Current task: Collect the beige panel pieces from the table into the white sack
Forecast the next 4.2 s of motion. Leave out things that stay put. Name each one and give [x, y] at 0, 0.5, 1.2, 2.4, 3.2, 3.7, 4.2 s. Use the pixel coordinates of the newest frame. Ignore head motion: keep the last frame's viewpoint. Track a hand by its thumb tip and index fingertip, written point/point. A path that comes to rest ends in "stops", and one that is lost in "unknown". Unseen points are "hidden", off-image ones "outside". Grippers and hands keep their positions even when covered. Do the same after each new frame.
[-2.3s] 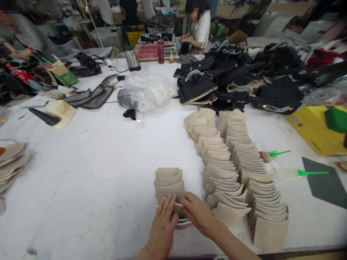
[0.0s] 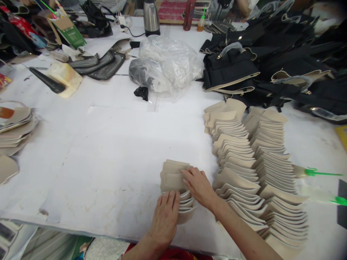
stack of beige panels: [178, 194] [179, 195] [180, 197] [173, 212] [187, 231] outside outside
single beige panel: [177, 163] [177, 163] [177, 163] [177, 163] [177, 163] [177, 163] [183, 182]
left hand: [171, 211]/[179, 194] [176, 213]/[181, 198] [172, 214]/[182, 198] [167, 218]/[154, 202] [184, 199]/[175, 187] unknown
right hand: [186, 181]/[181, 176] [185, 186]/[184, 187] [188, 184]/[183, 176] [182, 230]/[181, 200] [195, 248]/[198, 224] outside outside

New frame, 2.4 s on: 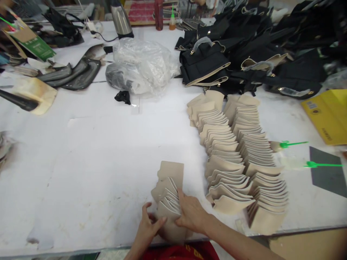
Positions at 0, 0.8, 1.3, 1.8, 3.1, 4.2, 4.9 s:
stack of beige panels: [170, 208] [178, 220] outside [221, 253] hidden hidden hidden
single beige panel: [172, 173] [172, 173] [172, 173] [172, 175] [237, 215] hidden hidden
stack of beige panels: [228, 186] [228, 186] [228, 186] [228, 186] [237, 188] [240, 189] [241, 192]
left hand: [164, 214]/[151, 202] [176, 193]/[168, 183] unknown
right hand: [179, 223]/[176, 195] [191, 237]/[193, 214] outside outside/[232, 259] [274, 220]/[269, 219] [270, 212]/[258, 189] [275, 220]/[280, 213]

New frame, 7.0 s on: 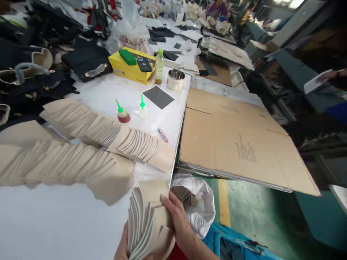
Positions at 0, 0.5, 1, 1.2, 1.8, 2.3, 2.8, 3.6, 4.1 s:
stack of beige panels: [150, 220] [189, 208] [178, 198] hidden hidden hidden hidden hidden hidden
stack of beige panels: [95, 171] [95, 171] [95, 171] [95, 171] [110, 169] stops
left hand: [149, 245]/[133, 215] [192, 213]/[184, 206] [153, 236]/[153, 234] [82, 202]/[75, 188] [103, 184]/[95, 168] [104, 181]/[93, 165] [100, 182]/[97, 168] [98, 179]/[77, 160] [97, 179]/[82, 163]

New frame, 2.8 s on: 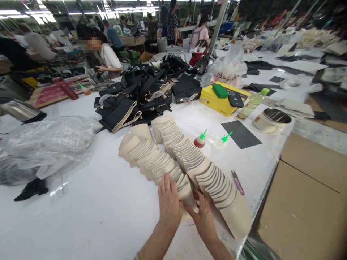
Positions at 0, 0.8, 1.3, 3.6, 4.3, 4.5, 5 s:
stack of beige panels: [176, 184] [175, 185] [174, 184] outside hidden hidden hidden
stack of beige panels: [140, 152] [140, 152] [140, 152] [140, 152] [140, 152] [153, 162] [157, 161]
left hand: [176, 202]/[177, 186] [174, 196]/[166, 170] [173, 195]/[168, 173] outside [155, 180]/[154, 170] [156, 172]/[155, 162] [157, 172]/[155, 162]
right hand: [190, 204]/[194, 191] [188, 201]/[193, 190] [186, 201]/[191, 190] outside [203, 226]/[195, 219] [180, 189]/[179, 181] [169, 177]/[174, 169]

